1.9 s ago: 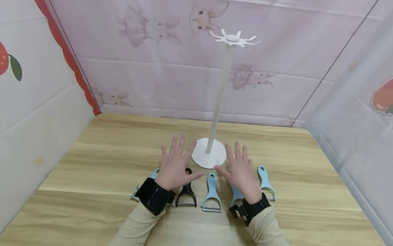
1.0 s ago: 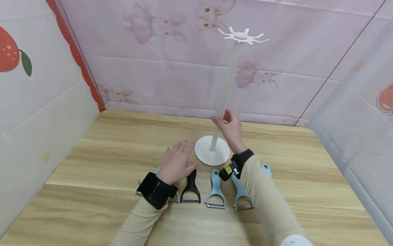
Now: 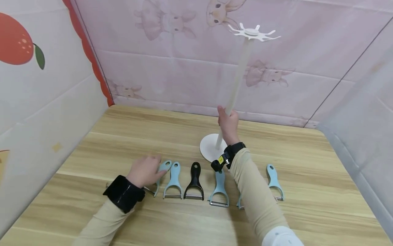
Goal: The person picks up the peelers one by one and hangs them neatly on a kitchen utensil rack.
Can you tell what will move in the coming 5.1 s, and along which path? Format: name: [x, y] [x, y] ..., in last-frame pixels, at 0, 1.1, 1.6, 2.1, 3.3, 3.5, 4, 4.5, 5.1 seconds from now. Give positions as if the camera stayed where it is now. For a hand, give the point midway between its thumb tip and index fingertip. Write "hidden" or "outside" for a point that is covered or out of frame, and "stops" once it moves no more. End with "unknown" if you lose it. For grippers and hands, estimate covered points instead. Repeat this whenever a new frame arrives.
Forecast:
mint green peeler: [160, 174] [181, 141] [206, 119] [229, 80] [241, 63] stops
left hand: [161, 169] [179, 140] [203, 118] [224, 84] [232, 74] [225, 86] [203, 119] [183, 156] [176, 176]

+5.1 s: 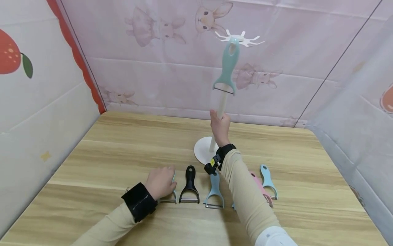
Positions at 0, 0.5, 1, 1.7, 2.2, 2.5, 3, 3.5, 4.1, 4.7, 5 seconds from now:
light blue peeler: [172, 187] [171, 178] [186, 145] [204, 88] [212, 64] [217, 58] [218, 63] [214, 63] stops
left hand: [171, 180] [169, 176] [183, 144] [199, 90] [209, 66] [213, 62] [214, 68] [201, 106] [196, 146] [193, 174] [187, 178]

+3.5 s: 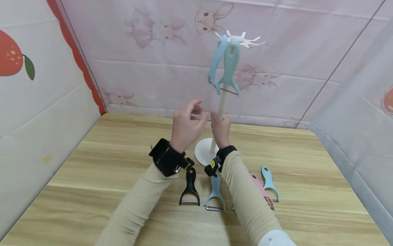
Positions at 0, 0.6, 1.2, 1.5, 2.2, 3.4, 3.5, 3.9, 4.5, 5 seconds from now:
black peeler: [190, 187] [190, 187] [193, 189] [191, 187] [190, 163] [186, 121] [186, 118] [187, 105] [189, 83] hidden
left hand: [201, 108] [196, 147] [194, 176] [187, 179] [188, 164] [184, 118] [184, 115] [184, 104] [187, 81] unknown

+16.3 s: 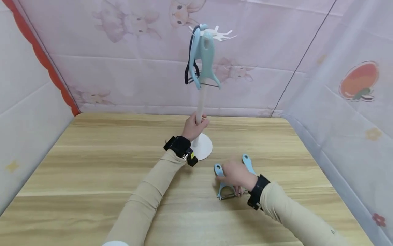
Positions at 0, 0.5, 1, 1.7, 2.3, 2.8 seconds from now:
light blue peeler: [222, 180] [220, 175] [219, 173] [224, 125] [226, 78] hidden
right hand: [217, 176] [218, 185] [219, 178] [224, 136] [223, 92] unknown

